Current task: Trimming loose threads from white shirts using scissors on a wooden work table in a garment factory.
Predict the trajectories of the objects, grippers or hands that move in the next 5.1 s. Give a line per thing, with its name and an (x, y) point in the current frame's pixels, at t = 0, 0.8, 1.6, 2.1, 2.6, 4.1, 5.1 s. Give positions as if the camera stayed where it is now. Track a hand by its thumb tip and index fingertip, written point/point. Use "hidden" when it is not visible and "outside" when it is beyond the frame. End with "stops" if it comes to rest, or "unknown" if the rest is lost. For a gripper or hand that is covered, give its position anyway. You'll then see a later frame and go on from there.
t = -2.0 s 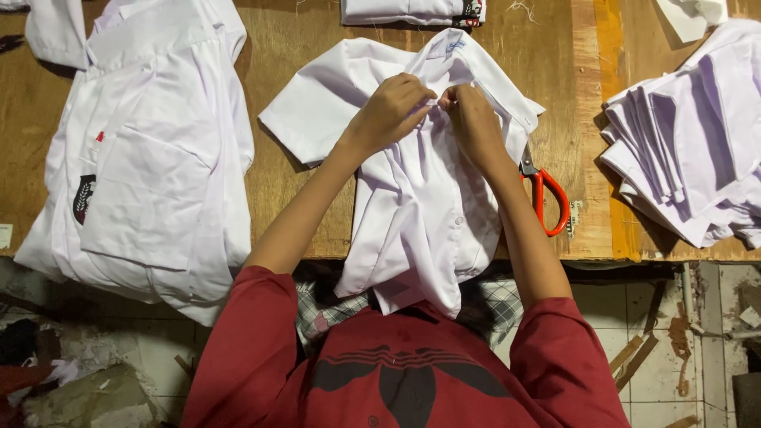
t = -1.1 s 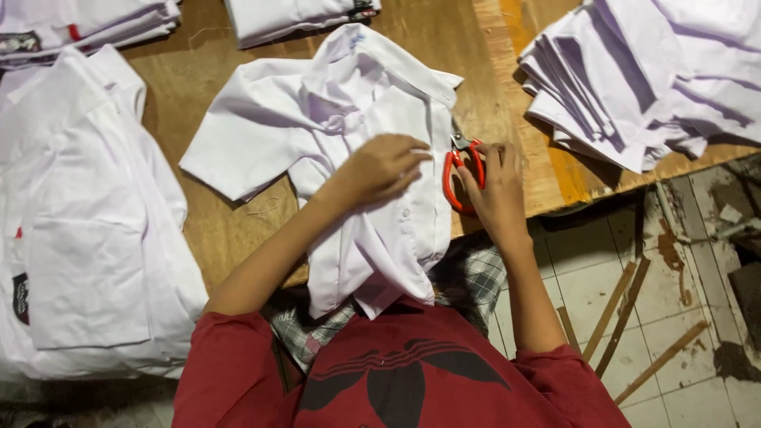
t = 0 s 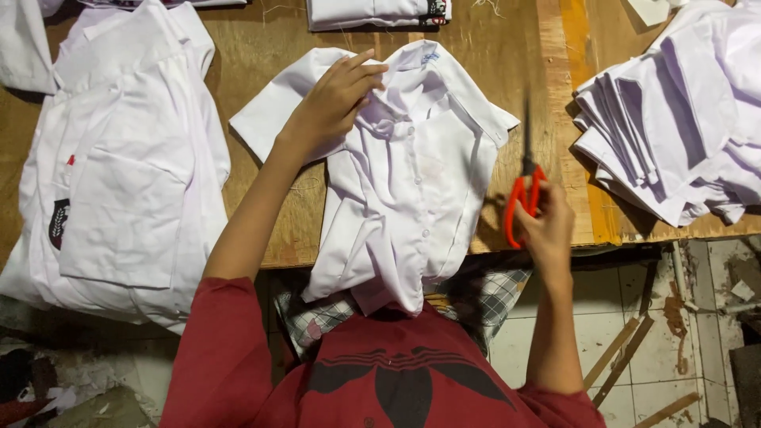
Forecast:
white short-sleeved shirt: (398, 176) (382, 183) (391, 183) (390, 181) (391, 182) (388, 180) (394, 185)
red-handled scissors: (527, 178) (447, 114) (467, 76) (475, 115) (490, 111) (481, 125) (514, 135)
left hand: (362, 98)/(379, 91) (395, 82)/(396, 80) (391, 93)/(395, 99) (403, 111)/(402, 105) (399, 95)/(394, 97) (409, 85)/(405, 89) (464, 131)/(453, 131)
right hand: (512, 200)/(524, 187) (403, 140)/(416, 148) (470, 108)/(467, 92) (463, 140)/(486, 125) (492, 120)/(510, 115) (478, 147)/(500, 122) (498, 148)/(521, 136)

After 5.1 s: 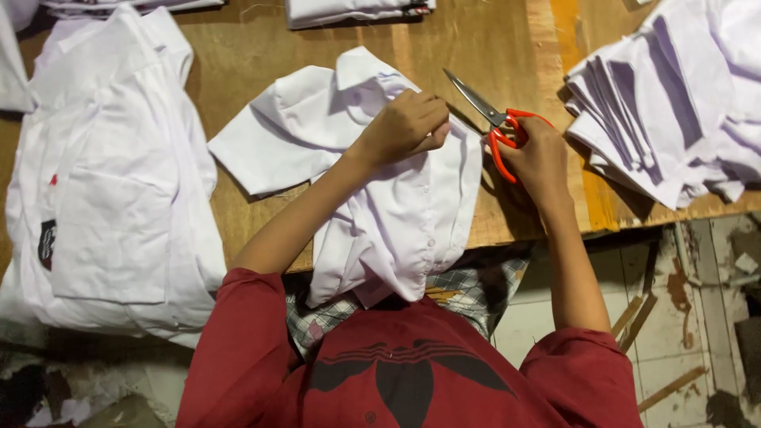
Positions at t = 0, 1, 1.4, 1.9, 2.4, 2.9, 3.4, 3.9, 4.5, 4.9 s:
white short-sleeved shirt: (380, 184) (372, 185) (367, 182) (377, 161) (380, 160) (373, 166) (371, 163) (371, 170) (368, 173) (362, 169)
left hand: (448, 125)/(437, 126) (352, 98)/(371, 94) (313, 88)/(286, 63) (297, 64)/(287, 62) (303, 62)/(285, 76) (349, 103)/(352, 72) (355, 119)/(365, 86) (352, 122)/(362, 93) (330, 178)/(343, 168) (344, 175)/(342, 167)
right hand: (487, 139)/(509, 124) (429, 118)/(424, 112) (359, 87)/(366, 92) (441, 17)/(432, 15) (432, 48)/(442, 52) (355, 158)/(350, 122) (353, 196)/(340, 171) (373, 239)/(364, 233) (373, 232)/(372, 229) (352, 198)/(348, 197)

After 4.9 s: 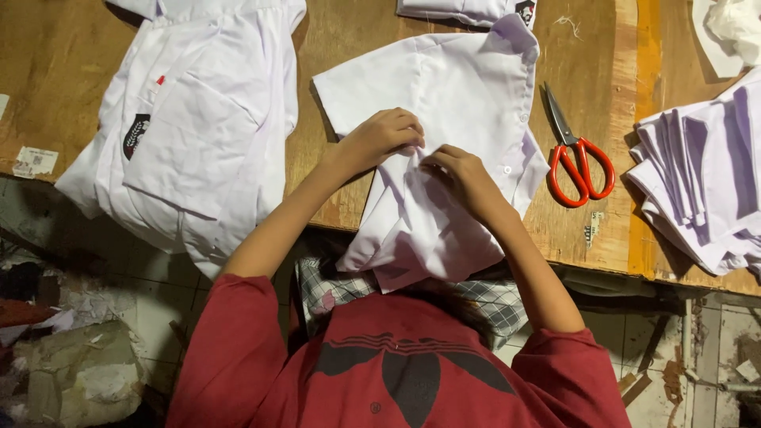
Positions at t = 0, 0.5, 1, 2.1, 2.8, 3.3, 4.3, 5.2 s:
white short-sleeved shirt: (440, 149) (440, 150) (443, 152) (452, 166) (438, 157) (444, 153) (441, 153) (438, 151)
left hand: (418, 151)/(418, 143) (427, 145)/(421, 137) (431, 144)/(425, 138) (497, 109)/(516, 92) (513, 81)/(501, 78) (526, 30)/(524, 34) (483, 47)/(465, 73) (468, 48)/(464, 60)
right hand: (425, 171)/(421, 168) (428, 200)/(427, 195) (492, 178)/(495, 183) (536, 144)/(529, 139) (492, 144)/(486, 125) (497, 180)/(510, 158) (475, 111)/(466, 117) (532, 126)/(524, 122)

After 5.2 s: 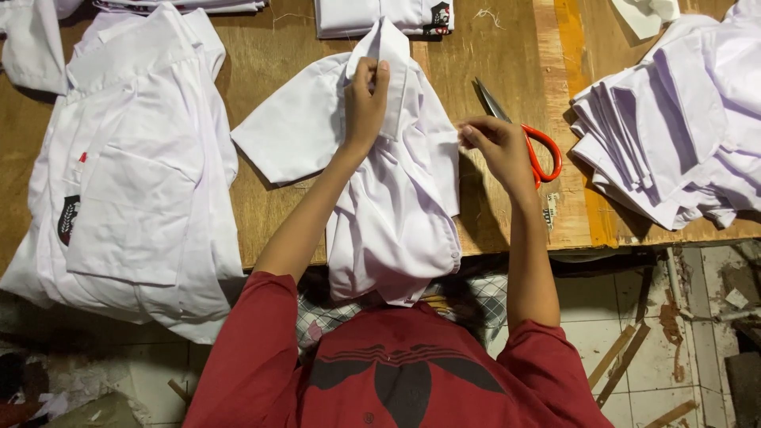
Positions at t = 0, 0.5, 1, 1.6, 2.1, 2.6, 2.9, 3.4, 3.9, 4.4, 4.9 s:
left hand: (385, 65)/(385, 76) (459, 148)/(470, 130) (415, 160)/(429, 104) (326, 170)/(363, 112) (445, 132)/(445, 114) (371, 121)/(373, 131) (380, 143)/(389, 125) (368, 117)/(373, 121) (366, 120)/(368, 123) (366, 134)/(382, 135) (406, 139)/(417, 121)
right hand: (464, 128)/(456, 125) (472, 150)/(471, 141) (451, 154)/(453, 153) (473, 125)/(471, 119) (445, 182)/(451, 131) (473, 185)/(458, 170) (460, 190)/(470, 175) (472, 194)/(488, 185) (481, 192)/(483, 199) (449, 214)/(446, 204) (411, 167)/(429, 129)

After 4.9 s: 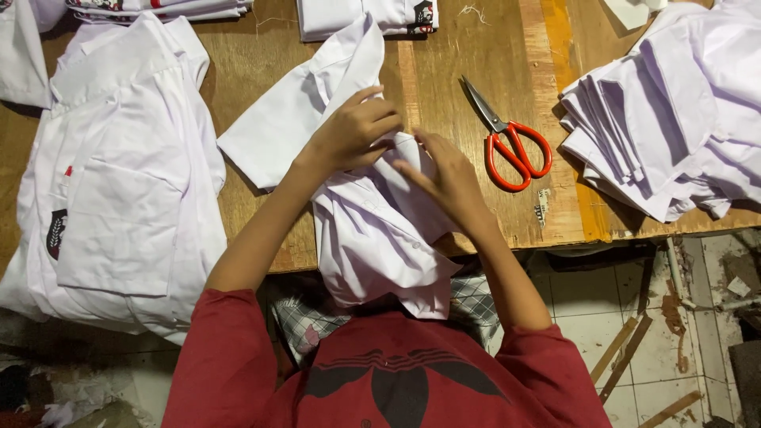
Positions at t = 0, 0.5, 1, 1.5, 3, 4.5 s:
white short-sleeved shirt: (366, 178) (372, 173) (364, 176) (365, 181) (338, 194) (360, 188)
left hand: (392, 140)/(401, 122) (390, 124)/(380, 101) (377, 124)/(359, 130) (397, 116)/(365, 133) (294, 174)/(292, 177) (372, 103)/(355, 112)
right hand: (395, 169)/(412, 130) (437, 126)/(437, 120) (440, 130)/(434, 137) (388, 126)/(385, 120) (412, 239)/(405, 235) (446, 168)/(445, 169)

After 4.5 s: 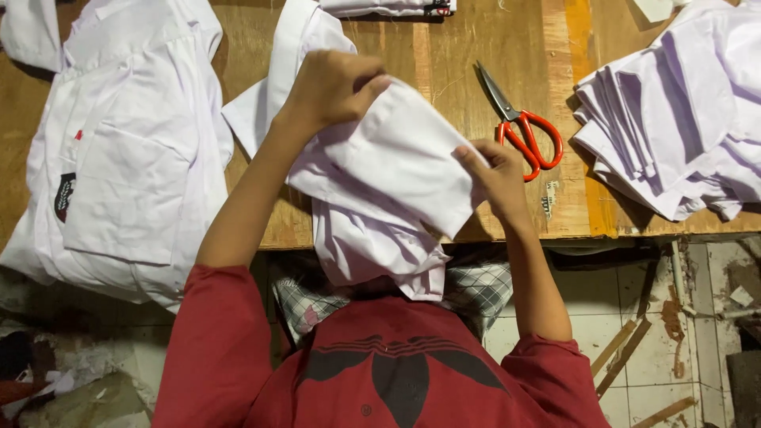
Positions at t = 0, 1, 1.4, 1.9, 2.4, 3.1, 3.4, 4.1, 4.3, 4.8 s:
white short-sleeved shirt: (369, 166) (370, 158) (367, 158) (365, 155) (372, 148) (389, 149) (391, 144) (391, 145) (392, 146) (384, 146)
left hand: (386, 79)/(368, 88) (372, 128)/(377, 111) (370, 125)/(366, 118) (379, 98)/(372, 99) (437, 70)/(418, 50) (460, 79)/(471, 68) (465, 172)/(474, 147) (447, 185)/(480, 137) (438, 185)/(466, 137) (433, 227)/(436, 212)
right hand: (457, 151)/(456, 152) (434, 179)/(438, 156) (407, 135)/(408, 110) (411, 162)/(415, 138) (466, 142)/(461, 122) (533, 125)/(539, 115) (511, 169)/(518, 181) (507, 170)/(510, 171) (516, 176)/(515, 174) (484, 184)/(496, 165)

